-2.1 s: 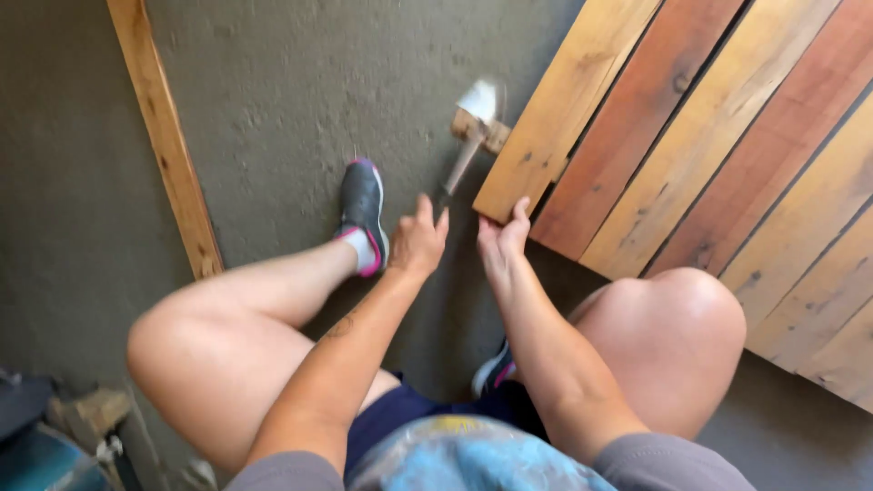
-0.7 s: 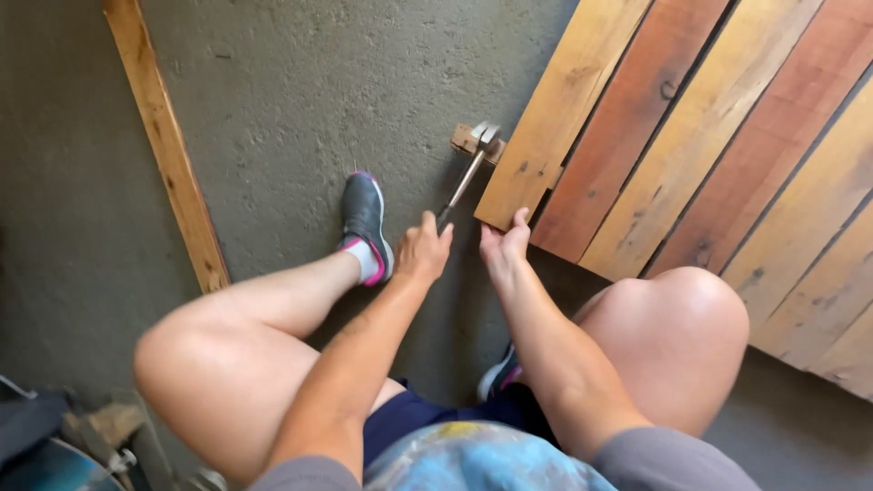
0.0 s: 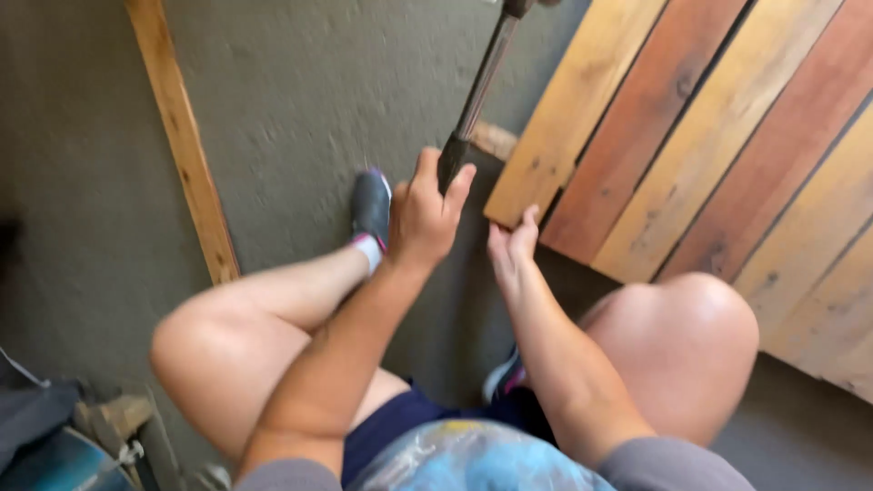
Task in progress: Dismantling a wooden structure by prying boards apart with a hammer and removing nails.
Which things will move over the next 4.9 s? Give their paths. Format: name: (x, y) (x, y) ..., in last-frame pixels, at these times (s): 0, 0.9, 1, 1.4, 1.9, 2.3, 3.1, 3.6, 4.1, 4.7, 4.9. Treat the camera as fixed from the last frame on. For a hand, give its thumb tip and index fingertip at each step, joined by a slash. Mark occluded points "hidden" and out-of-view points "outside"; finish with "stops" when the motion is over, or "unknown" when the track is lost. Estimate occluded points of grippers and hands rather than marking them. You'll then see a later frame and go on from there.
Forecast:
claw hammer with black grip: (475, 102) (450, 86) (393, 88) (443, 99) (434, 116) (402, 131) (431, 117) (467, 110) (337, 146) (335, 199) (352, 212)
wooden slatted pallet: (743, 157) (741, 158) (742, 159) (750, 169) (705, 101) (616, 46) (654, 38) outside outside (576, 3) outside
left hand: (462, 166)/(443, 173) (448, 167)/(424, 164) (427, 163)/(403, 163) (440, 158)/(418, 164) (451, 157)/(443, 167) (430, 153)/(420, 156) (452, 146)/(446, 148) (477, 143)/(474, 146) (357, 172)/(354, 187) (333, 233)/(308, 245) (351, 252)/(331, 259)
right hand: (539, 197)/(522, 193) (535, 193)/(520, 190) (535, 195)/(520, 193) (533, 196)/(520, 196) (543, 193)/(530, 197) (549, 192)/(548, 200) (558, 203)/(546, 209) (545, 202)/(515, 206) (502, 224)/(515, 235) (523, 133)/(552, 127) (532, 124)/(562, 134)

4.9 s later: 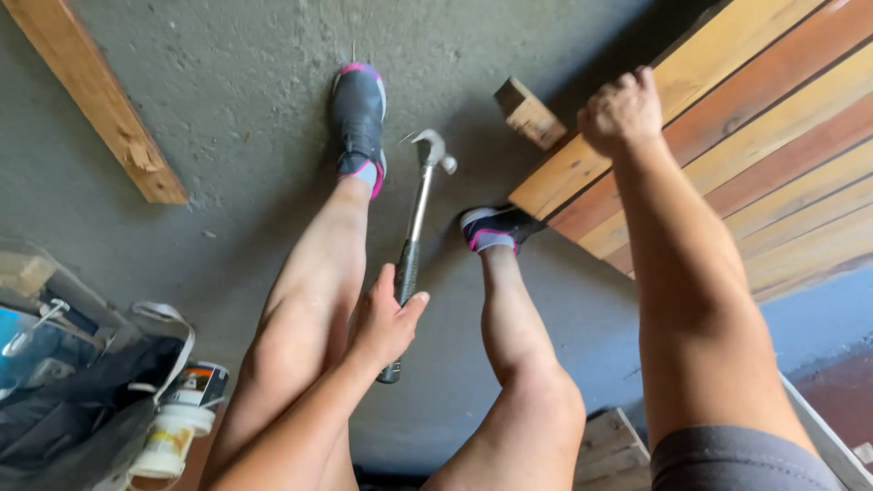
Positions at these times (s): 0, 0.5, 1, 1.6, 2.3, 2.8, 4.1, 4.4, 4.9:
claw hammer with black grip: (412, 239) (438, 331) outside outside outside hidden hidden hidden hidden
wooden slatted pallet: (764, 150) outside outside outside outside outside hidden hidden hidden
left hand: (423, 295)/(400, 297) (456, 398)/(434, 392) outside outside outside unknown
right hand: (579, 109)/(600, 121) (741, 338)/(759, 342) outside outside outside outside outside outside outside

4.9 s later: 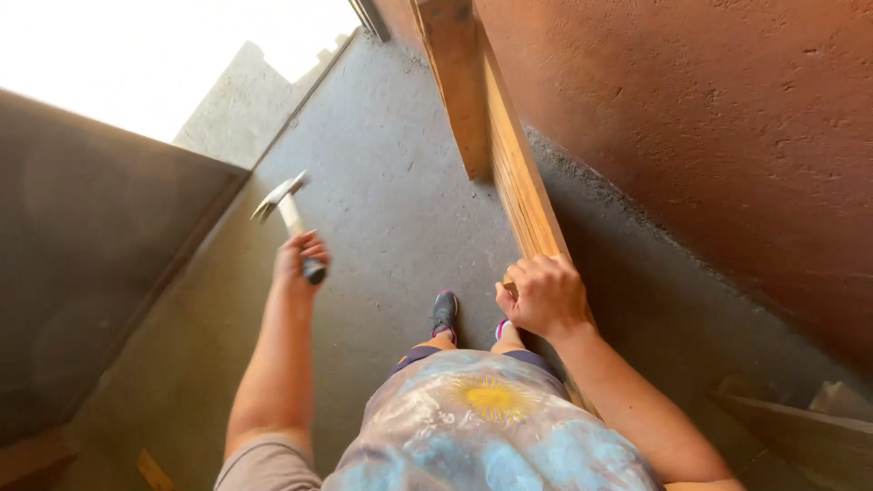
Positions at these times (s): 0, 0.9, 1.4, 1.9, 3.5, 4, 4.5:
claw hammer with black grip: (296, 228) (189, 318) (357, 215) (371, 191) (434, 142) (328, 171) (398, 96)
wooden slatted pallet: (535, 245) (536, 237) (543, 240) (524, 241) (543, 230) (552, 243) (563, 253)
left hand: (314, 237)/(299, 248) (223, 289)/(222, 294) (372, 227)/(360, 238) (408, 208)/(404, 221) (468, 173)/(452, 182) (339, 219)/(331, 215) (394, 158)/(380, 158)
right hand: (505, 292)/(519, 291) (496, 286)/(512, 287) (496, 286)/(511, 291) (466, 289)/(482, 293) (477, 283)/(494, 290) (466, 293)/(478, 293) (464, 290)/(477, 293)

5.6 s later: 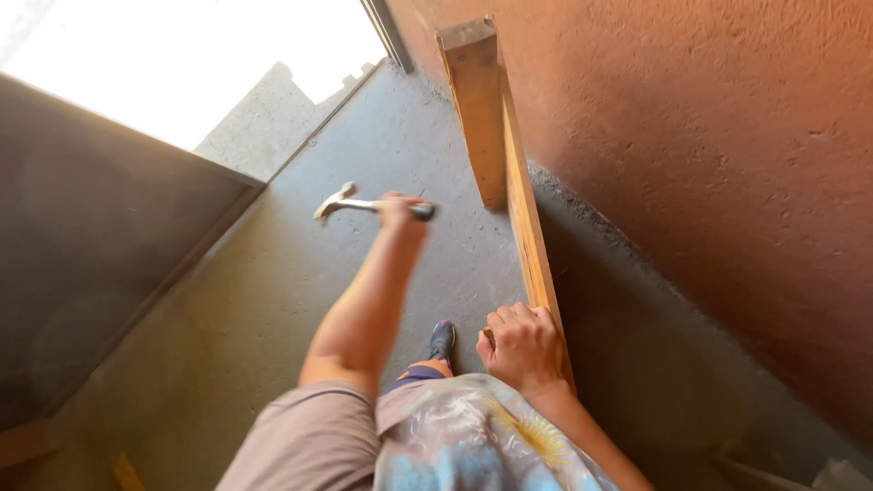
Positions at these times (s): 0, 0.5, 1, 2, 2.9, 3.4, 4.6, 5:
claw hammer with black grip: (372, 206) (354, 218) (296, 229) (339, 216) (471, 176) (468, 182) (340, 302) (351, 333)
wooden slatted pallet: (536, 280) (538, 281) (533, 279) (538, 287) (532, 282) (528, 283) (538, 276) (515, 290)
left hand: (404, 195)/(408, 195) (388, 205)/(391, 205) (336, 214)/(337, 219) (365, 227)/(357, 233) (484, 212)/(472, 217) (460, 209)/(455, 214) (360, 322)/(348, 320) (368, 350)/(365, 351)
right hand: (481, 332)/(493, 334) (484, 335)/(496, 338) (474, 339)/(485, 339) (477, 330)/(491, 335) (471, 340)/(486, 343) (473, 343)/(487, 349) (501, 333)/(514, 333) (502, 333)/(518, 332)

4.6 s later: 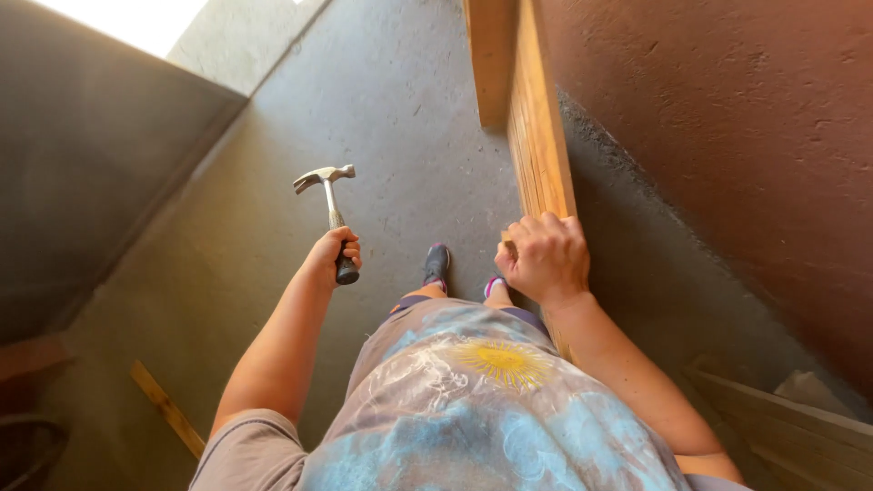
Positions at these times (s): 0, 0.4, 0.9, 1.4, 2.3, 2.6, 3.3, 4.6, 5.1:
claw hammer with black grip: (336, 218) (349, 252) (324, 262) (333, 253) (350, 370) (352, 382) outside outside outside
wooden slatted pallet: (546, 191) (520, 206) (517, 240) (536, 263) (540, 370) (544, 394) (572, 449) (599, 440) (597, 441)
left hand: (357, 239)/(344, 237) (366, 269)/(363, 270) (341, 282)/(338, 284) (339, 281)/(333, 280) (350, 398)/(344, 395) (354, 403)/(345, 401) outside outside outside
right hand: (504, 248)/(517, 247) (506, 247)/(522, 247) (591, 319)/(650, 311) (585, 410)/(603, 413) outside outside outside outside/(585, 488) outside/(574, 483)

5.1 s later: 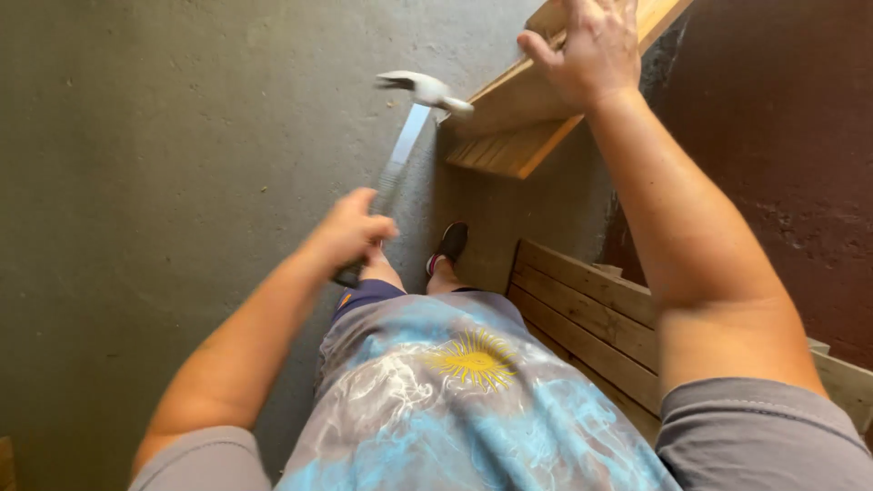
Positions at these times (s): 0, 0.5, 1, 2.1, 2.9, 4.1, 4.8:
claw hammer with black grip: (390, 177) (435, 192) (439, 193) (387, 177) (239, 131) (301, 139) (504, 221)
left hand: (390, 227)/(381, 208) (416, 251)/(417, 222) (424, 253)/(421, 234) (390, 225)/(382, 212) (289, 174)/(270, 173) (358, 189)/(342, 184) (484, 273)/(476, 260)
right hand: (522, 30)/(560, 14) (520, 15)/(564, 12) (523, 9)/(570, 1) (534, 48)/(581, 37) (534, 64)/(589, 37) (536, 71)/(599, 43) (540, 74)/(602, 43)

